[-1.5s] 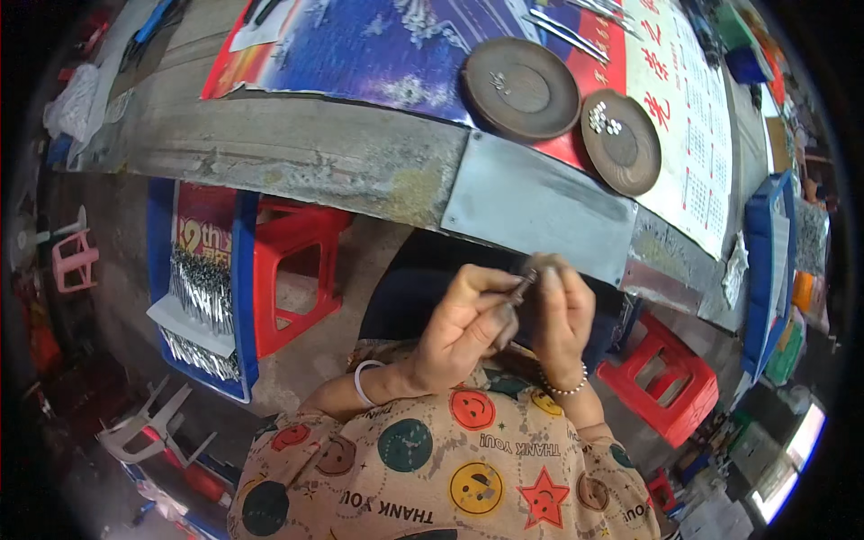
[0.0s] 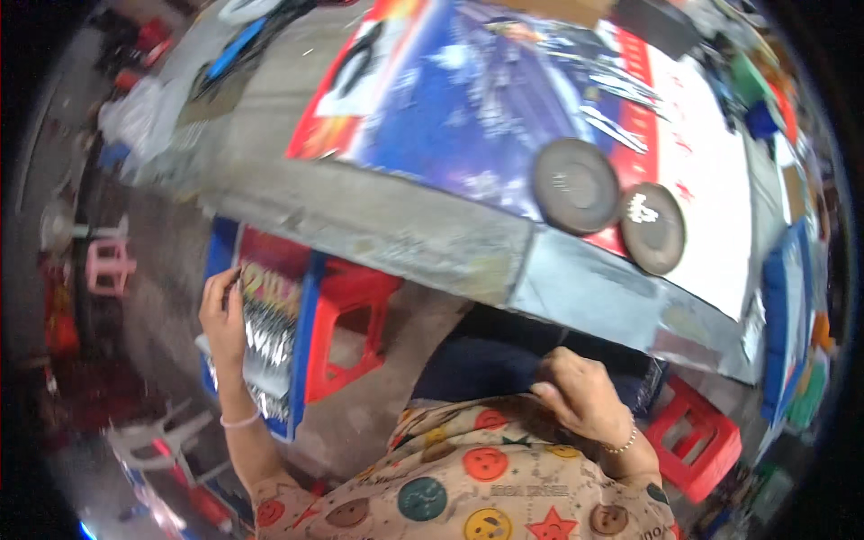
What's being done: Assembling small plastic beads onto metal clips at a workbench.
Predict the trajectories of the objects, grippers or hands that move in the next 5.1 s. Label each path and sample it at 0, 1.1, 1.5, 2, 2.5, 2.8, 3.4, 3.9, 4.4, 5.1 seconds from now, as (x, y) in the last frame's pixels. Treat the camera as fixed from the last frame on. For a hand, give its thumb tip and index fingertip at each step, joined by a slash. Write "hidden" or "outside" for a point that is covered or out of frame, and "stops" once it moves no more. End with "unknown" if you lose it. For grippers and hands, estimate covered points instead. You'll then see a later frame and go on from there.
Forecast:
silver metal clip: (614, 135) (591, 126) (507, 331) (524, 338) (555, 354) (588, 357) (585, 356) (585, 337) (584, 350) (602, 331)
left hand: (234, 287)/(236, 272) (584, 126)/(583, 121) (497, 338)/(506, 312) (514, 349)/(527, 326) (559, 362)/(570, 341) (573, 355)/(593, 339) (562, 363)/(581, 350) (565, 349)/(585, 327) (571, 353)/(594, 337) (587, 348)/(608, 319)
right hand: (534, 392)/(556, 382) (637, 357)/(652, 346) (584, 201)/(588, 193) (594, 194)/(595, 186) (626, 294)/(625, 285) (613, 336)/(613, 335) (600, 346)/(597, 348) (592, 371)/(605, 346) (664, 225)/(669, 218) (608, 349)/(618, 342)

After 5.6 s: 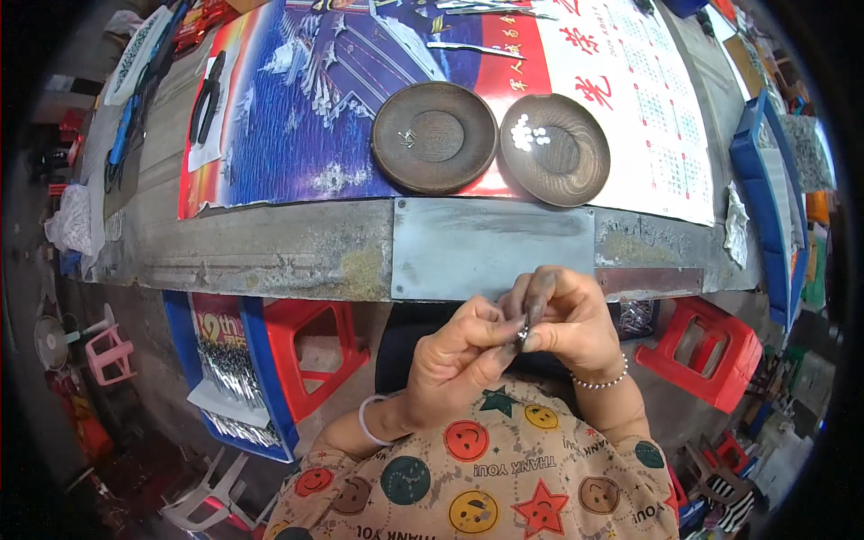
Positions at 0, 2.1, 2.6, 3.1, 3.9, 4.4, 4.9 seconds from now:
silver metal clip: (520, 333) (473, 225) (438, 226) (463, 230) (480, 346) (489, 348) (503, 360)
left hand: (506, 356)/(522, 331) (445, 239)/(466, 220) (398, 244)/(434, 226) (425, 249)/(458, 231) (465, 374)/(473, 339) (480, 370)/(483, 340) (490, 389)/(495, 345)
right hand: (522, 341)/(532, 322) (594, 284)/(600, 279) (599, 287)/(600, 281) (552, 316)/(567, 306) (479, 349)/(488, 344) (486, 347)/(493, 347) (499, 361)/(514, 351)

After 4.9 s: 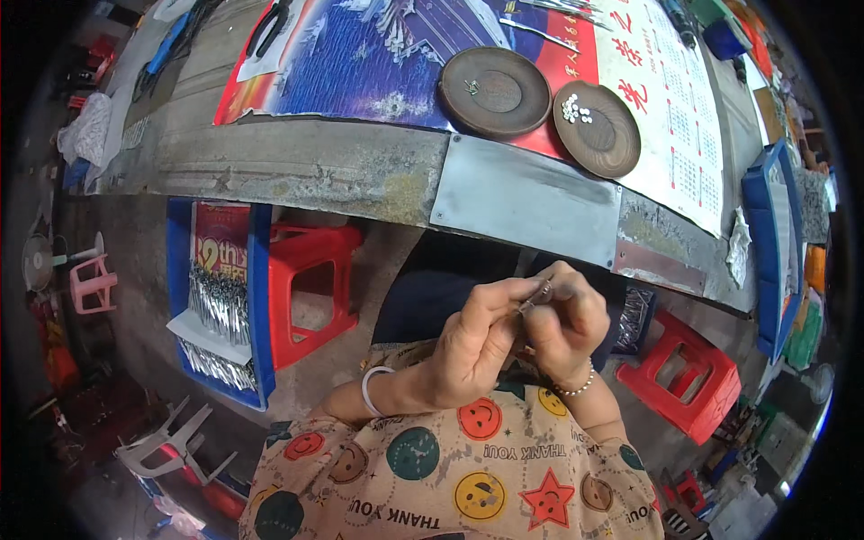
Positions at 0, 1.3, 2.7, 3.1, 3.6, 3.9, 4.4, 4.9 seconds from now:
silver metal clip: (532, 298) (516, 294) (474, 292) (196, 285) hidden hidden hidden hidden
silver metal clip: (540, 32) (540, 32) (540, 32) (540, 32) (540, 32) (540, 32) (513, 11) (363, 165)
left hand: (515, 328)/(527, 280) (503, 316)/(518, 279) (468, 333)/(446, 272) (200, 288)/(195, 279) (177, 267)/(176, 255) (450, 70)/(463, 52) (518, 14)/(506, 9) (359, 173)/(361, 138)
right hand: (527, 301)/(543, 292) (528, 282)/(521, 276) (494, 294)/(502, 253) (436, 295)/(440, 278) (460, 318)/(467, 293) (456, 338)/(471, 319) (543, 330)/(551, 316) (518, 111)/(523, 100)

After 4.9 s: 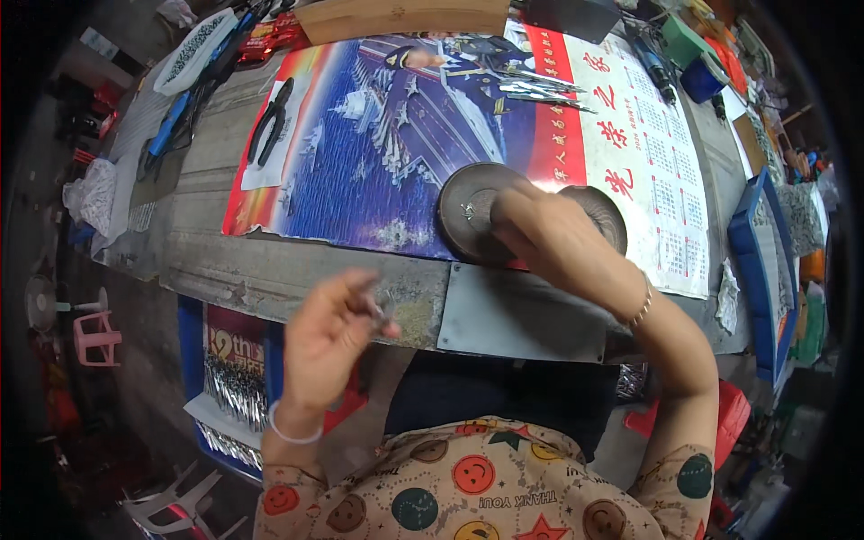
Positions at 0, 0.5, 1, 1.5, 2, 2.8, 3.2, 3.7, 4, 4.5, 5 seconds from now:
silver metal clip: (375, 310) (447, 372) (464, 377) (476, 368) (474, 354) (509, 352) (507, 350) (504, 348) (516, 353) (512, 358) (528, 365)
left hand: (373, 318)/(371, 282) (442, 388)/(452, 361) (459, 394)/(467, 368) (471, 386)/(479, 360) (463, 365)/(469, 348) (489, 355)/(488, 345) (484, 363)/(486, 348) (490, 354)/(504, 338) (501, 364)/(516, 343) (502, 371)/(507, 352) (520, 379)/(529, 356)
right hand: (511, 233)/(516, 223) (481, 203)/(484, 192) (497, 190)/(501, 177) (492, 191)/(489, 188) (481, 200)/(474, 190) (503, 338)/(496, 324) (520, 380)/(510, 360) (591, 228)/(597, 219) (591, 224)/(599, 217) (538, 364)/(539, 349) (542, 374)/(563, 359)

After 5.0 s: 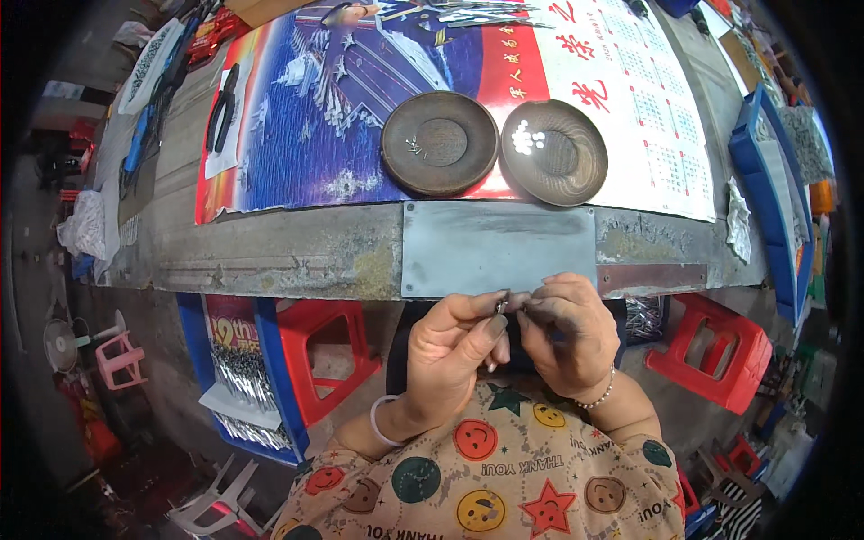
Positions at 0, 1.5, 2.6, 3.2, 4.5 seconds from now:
silver metal clip: (501, 306) (527, 322) (508, 325) (476, 224) (484, 296)
left hand: (493, 324)/(501, 297) (513, 352)/(521, 331) (485, 350)/(497, 320) (445, 235)/(468, 219) (463, 324)/(478, 284)
right hand: (522, 316)/(538, 296) (511, 328)/(528, 323) (536, 270)/(603, 191) (587, 271)/(598, 261) (486, 313)/(499, 298)

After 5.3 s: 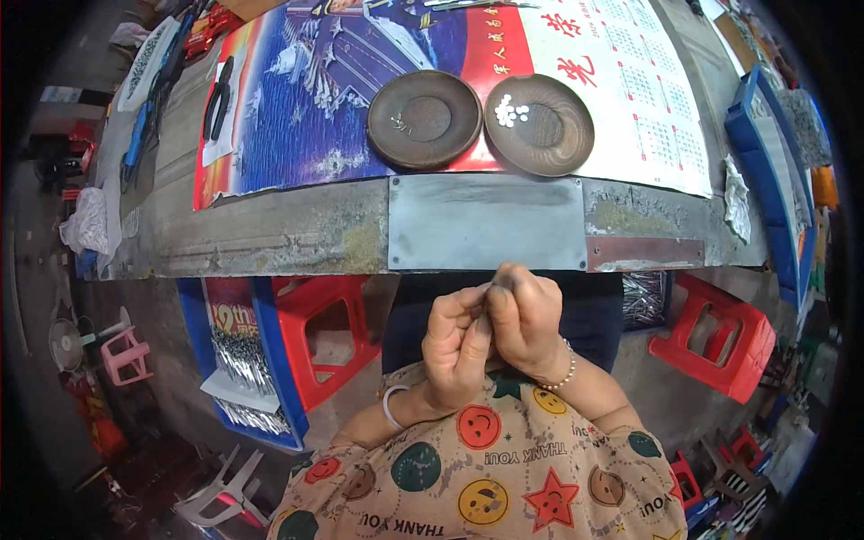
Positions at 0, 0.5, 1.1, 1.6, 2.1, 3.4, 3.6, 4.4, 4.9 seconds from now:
silver metal clip: (487, 294) (488, 297) (471, 289) (473, 290) (480, 291) (440, 300) (444, 314) (433, 307) (411, 306)
left hand: (482, 324)/(476, 287) (481, 324)/(471, 290) (467, 318)/(457, 285) (466, 316)/(466, 281) (470, 322)/(467, 281) (438, 330)/(431, 289) (442, 341)/(437, 296) (428, 334)/(424, 298) (396, 336)/(383, 305)
right hand: (483, 290)/(493, 292) (474, 300)/(494, 287) (471, 311)/(481, 293) (482, 306)/(485, 294) (489, 288)/(485, 293) (447, 314)/(449, 305) (446, 310)/(455, 303) (450, 311)/(451, 303) (429, 307)/(428, 287)

